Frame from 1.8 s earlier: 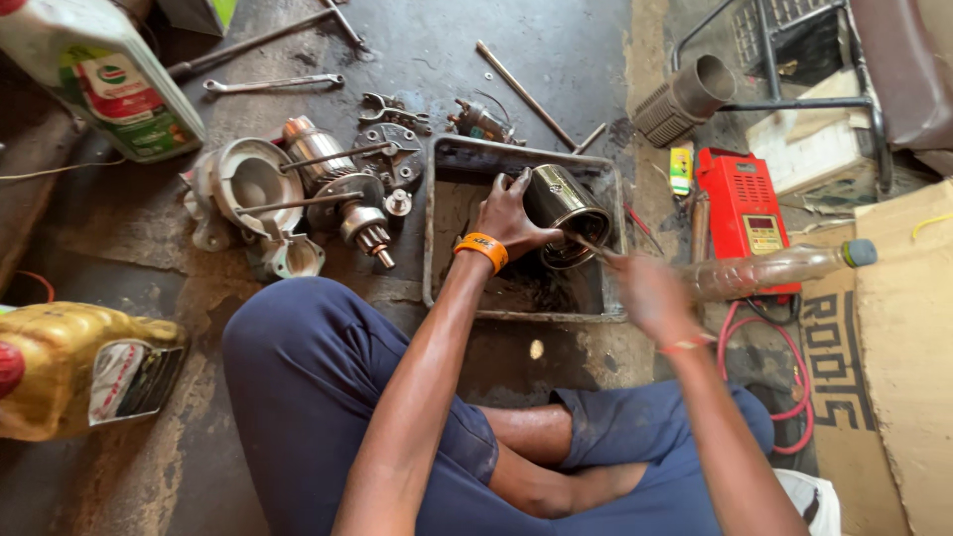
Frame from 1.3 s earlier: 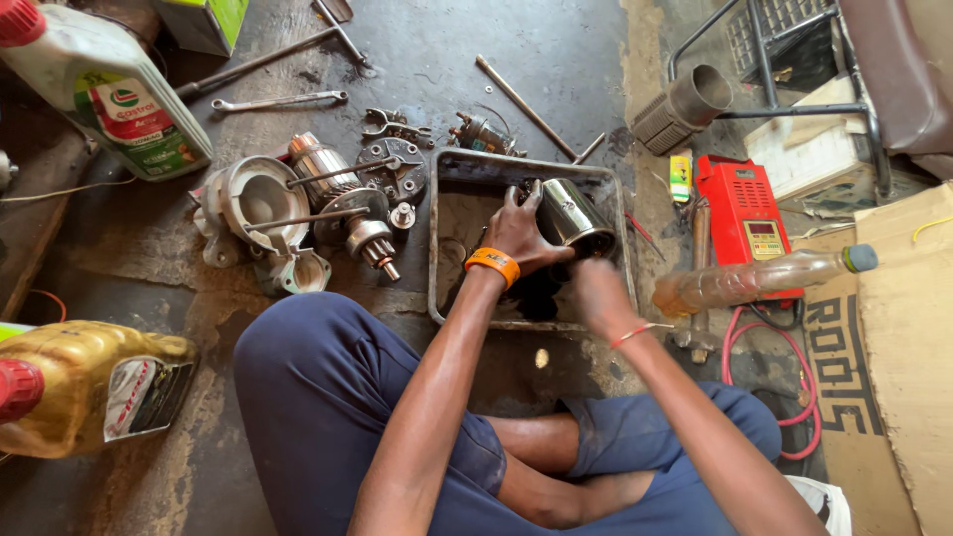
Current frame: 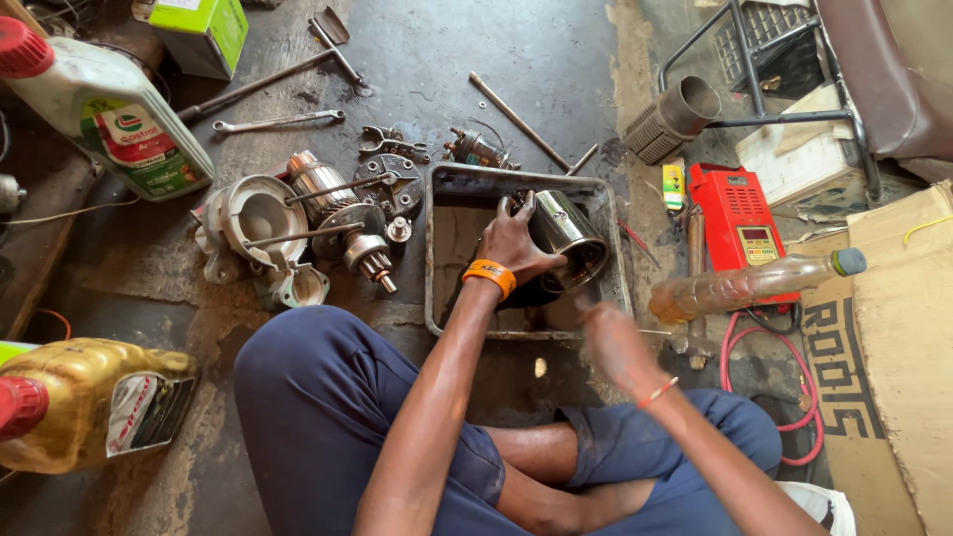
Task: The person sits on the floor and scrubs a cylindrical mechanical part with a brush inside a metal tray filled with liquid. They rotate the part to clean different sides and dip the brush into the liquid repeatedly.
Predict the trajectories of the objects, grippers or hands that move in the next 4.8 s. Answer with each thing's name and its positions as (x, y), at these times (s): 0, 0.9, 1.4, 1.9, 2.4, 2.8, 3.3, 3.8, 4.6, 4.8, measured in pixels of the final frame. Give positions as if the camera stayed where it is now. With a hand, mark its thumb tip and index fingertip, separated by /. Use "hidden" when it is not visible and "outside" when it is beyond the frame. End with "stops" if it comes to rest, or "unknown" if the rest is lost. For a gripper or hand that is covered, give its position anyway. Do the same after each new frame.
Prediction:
small cleaning brush: (582, 301) (575, 281) (586, 292) (586, 290) (588, 289) (588, 289) (592, 284) (579, 287) (571, 258) (584, 277)
left hand: (561, 262)/(524, 190) (565, 267)/(533, 188) (577, 294)/(564, 202) (554, 296)/(538, 199) (578, 292)/(563, 187) (544, 307)/(545, 201) (559, 296)/(562, 210) (568, 286)/(553, 200) (547, 254)/(525, 196) (552, 251)/(527, 192)
right hand: (601, 320)/(594, 319) (574, 298)/(568, 297) (591, 307)/(585, 301) (589, 296)/(589, 284) (587, 305)/(582, 286) (590, 299)/(585, 283) (596, 296)/(589, 285) (577, 291)/(575, 298) (575, 292)/(579, 295) (579, 302)/(575, 298)

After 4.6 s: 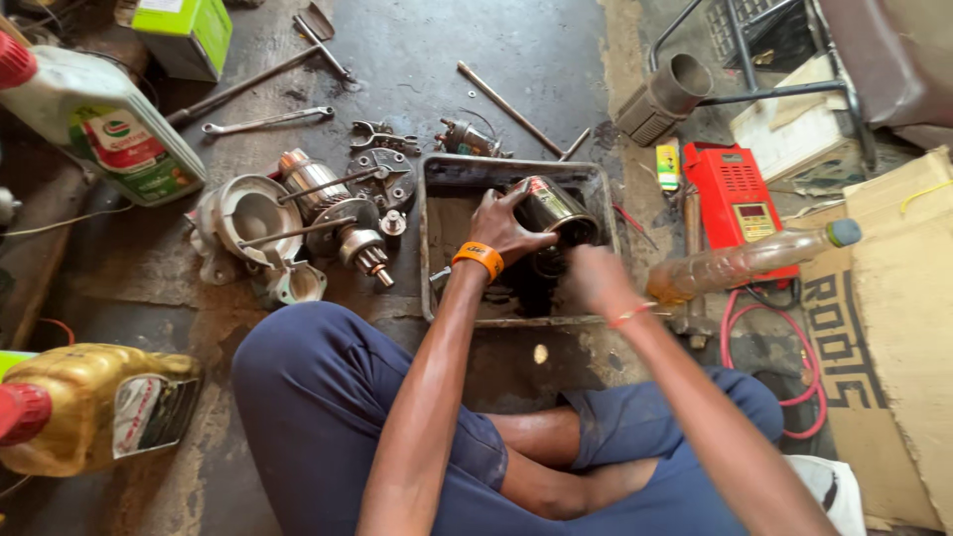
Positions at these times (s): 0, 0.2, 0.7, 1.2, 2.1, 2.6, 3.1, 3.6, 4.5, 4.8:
black cylindrical motor housing: (558, 217) (560, 217) (558, 213) (556, 211) (568, 228) (570, 235) (572, 236) (571, 251) (547, 245) (549, 242)
small cleaning brush: (576, 244) (589, 262) (576, 246) (570, 244) (598, 285) (599, 291) (612, 293) (591, 311) (606, 315) (571, 263)
left hand: (552, 241)/(527, 184) (556, 238)/(529, 179) (562, 247)/(533, 182) (564, 245)/(532, 185) (569, 284)/(540, 177) (557, 284)/(558, 187) (549, 283)/(539, 185) (571, 299)/(574, 200) (515, 247)/(524, 200) (544, 301)/(504, 212)
right hand: (581, 278)/(585, 281) (586, 288)/(581, 284) (573, 262)/(578, 269) (566, 267)/(564, 263) (617, 309)/(607, 309) (615, 314)/(605, 298) (627, 312)/(615, 299) (600, 322)/(602, 322) (634, 351)/(621, 339) (579, 291)/(580, 289)

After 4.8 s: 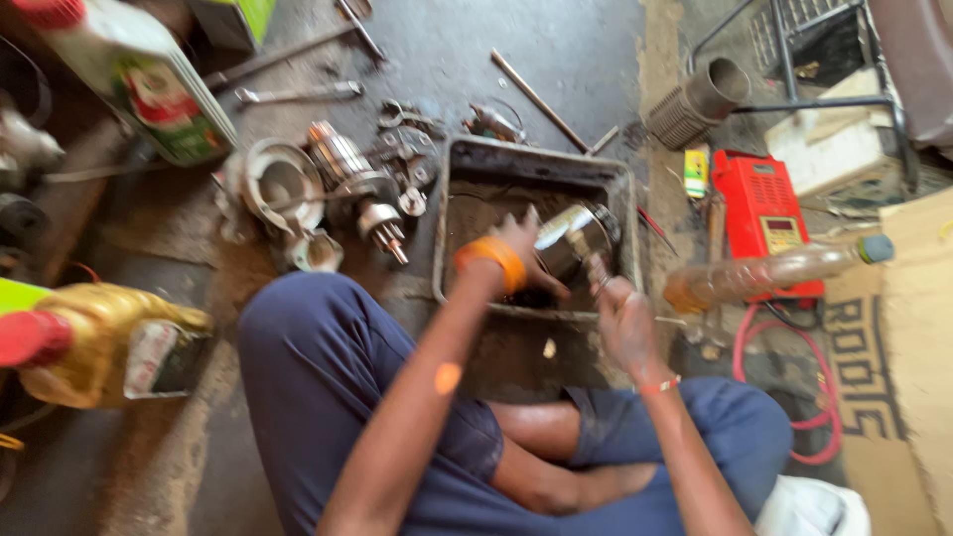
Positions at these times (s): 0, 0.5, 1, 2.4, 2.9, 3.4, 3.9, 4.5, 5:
black cylindrical motor housing: (570, 240) (563, 233) (572, 238) (541, 212) (542, 219) (543, 218) (536, 217) (536, 203) (536, 205)
small cleaning brush: (591, 262) (573, 257) (588, 261) (573, 238) (554, 250) (560, 242) (571, 232) (532, 247) (563, 265)
left hand: (560, 298)/(528, 207) (539, 220)/(497, 190) (568, 286)/(522, 208) (536, 254)/(475, 199) (537, 265)/(478, 195) (537, 270)/(479, 195) (537, 265)/(476, 194) (533, 260)/(481, 178) (530, 257)/(486, 180)
right hand: (596, 291)/(597, 290) (599, 284)/(593, 284) (609, 285)/(603, 285) (591, 277)/(585, 276) (575, 257)/(569, 254) (576, 247)/(570, 247) (583, 267)/(576, 260) (563, 272)/(552, 254) (589, 290)/(583, 274)

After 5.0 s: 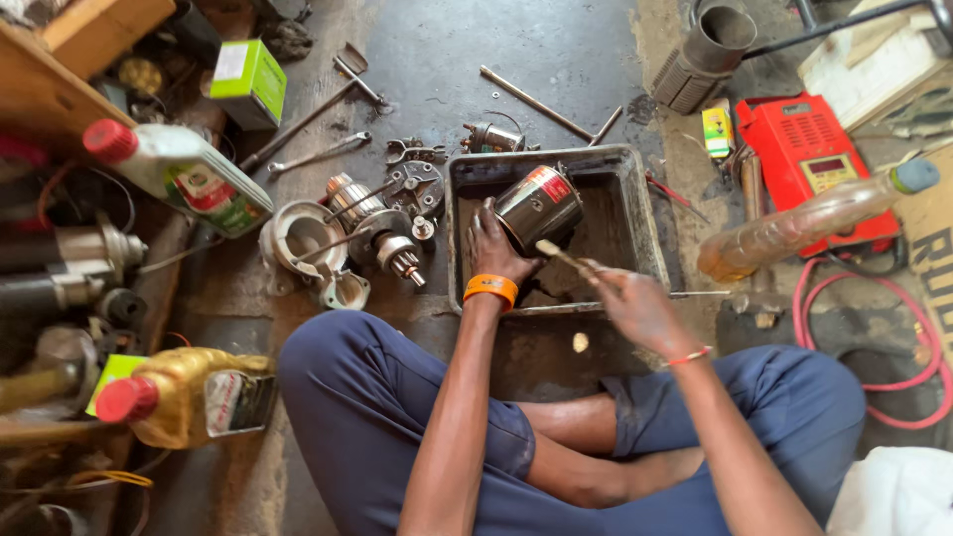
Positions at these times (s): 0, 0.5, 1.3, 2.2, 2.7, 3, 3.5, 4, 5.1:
black cylindrical motor housing: (538, 208) (533, 209) (525, 206) (523, 209) (516, 211) (520, 209) (519, 209) (518, 221) (521, 229)
small cleaning brush: (569, 262) (597, 267) (583, 287) (583, 226) (585, 226) (586, 214) (575, 231) (591, 220) (582, 235)
left hand: (543, 259)/(484, 196) (537, 257)/(472, 196) (572, 247)/(564, 179) (565, 228)/(558, 187) (564, 235)/(561, 192) (566, 229)/(556, 191) (569, 223)/(556, 185) (554, 250)/(554, 201) (559, 232)/(559, 199)
right hand: (598, 282)/(592, 268) (612, 285)/(609, 268) (599, 294)/(603, 294) (590, 243)/(582, 241) (597, 247)/(594, 247) (589, 250)/(585, 244) (582, 254)/(578, 244) (599, 244)/(592, 242) (590, 259)/(583, 252)

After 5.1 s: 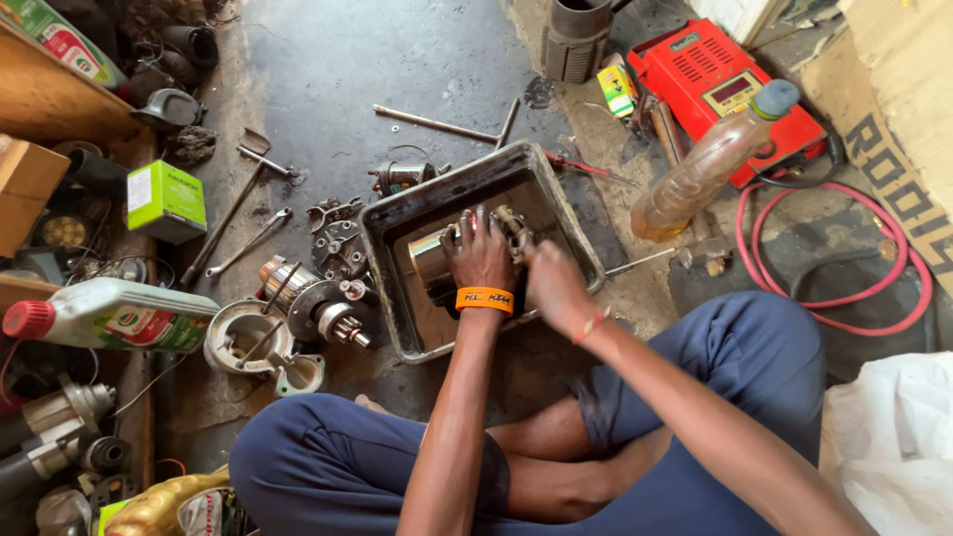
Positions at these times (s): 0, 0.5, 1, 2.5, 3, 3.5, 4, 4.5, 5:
black cylindrical motor housing: (465, 256) (468, 252) (467, 242) (467, 241) (483, 239) stops
small cleaning brush: (524, 241) (558, 240) (554, 238) (544, 244) (531, 245) (506, 262) (512, 222) (520, 229) (519, 217)
left hand: (502, 246)/(490, 216) (506, 256)/(525, 205) (469, 248)/(491, 214) (502, 281)/(450, 247) (506, 248)/(442, 193) (502, 249)/(458, 193) (492, 247)/(467, 200) stops
right hand: (539, 262)/(532, 256) (576, 256)/(570, 249) (572, 253)/(564, 244) (568, 260)/(556, 249) (567, 262)/(551, 237) (521, 267)/(522, 262) (536, 245)/(542, 249) (545, 257)/(536, 242) (549, 247)/(543, 238)

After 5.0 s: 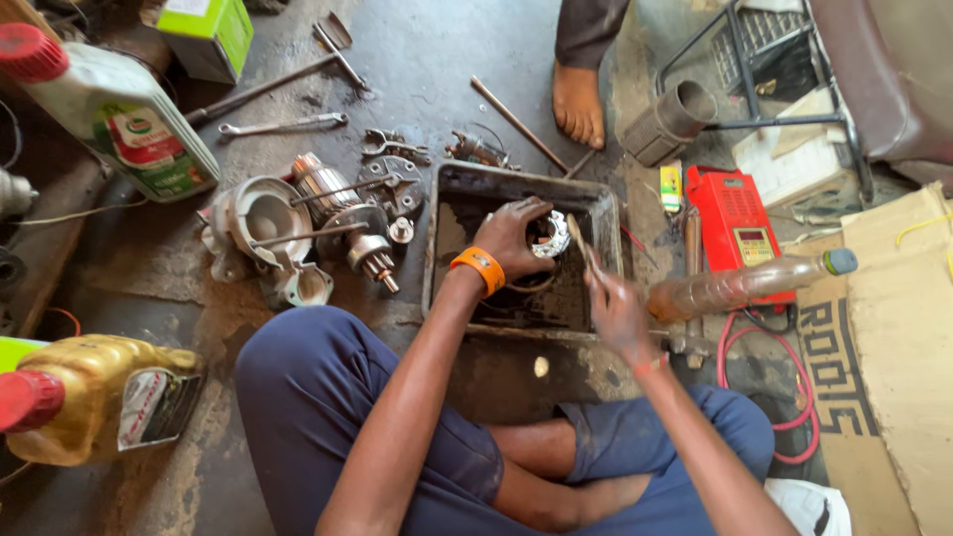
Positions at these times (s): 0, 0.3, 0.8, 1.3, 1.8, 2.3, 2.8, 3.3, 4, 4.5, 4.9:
black cylindrical motor housing: (539, 249) (542, 253) (539, 250) (539, 254) (545, 241) (558, 249) (555, 250) stops
small cleaning brush: (584, 249) (581, 272) (584, 254) (602, 296) (590, 289) (615, 290) (585, 268) (597, 264) (591, 276) (602, 318) (591, 299)
left hand: (555, 266)/(550, 205) (554, 267)/(549, 209) (553, 267)/(546, 212) (542, 300)/(537, 194) (579, 282)/(523, 193) (548, 256)/(560, 196) (552, 253)/(558, 194) (550, 256)/(559, 198) (549, 259)/(554, 197) (550, 305)/(560, 191) (551, 301)/(544, 194)
right hand: (598, 287)/(593, 277) (592, 297)/(586, 283) (592, 295)/(588, 286) (615, 324)/(614, 309) (604, 305)/(603, 305) (639, 314)/(640, 311) (602, 279)/(595, 257) (603, 286)/(598, 275) (608, 298)/(602, 280) (615, 335)/(612, 327) (606, 309)/(601, 311)

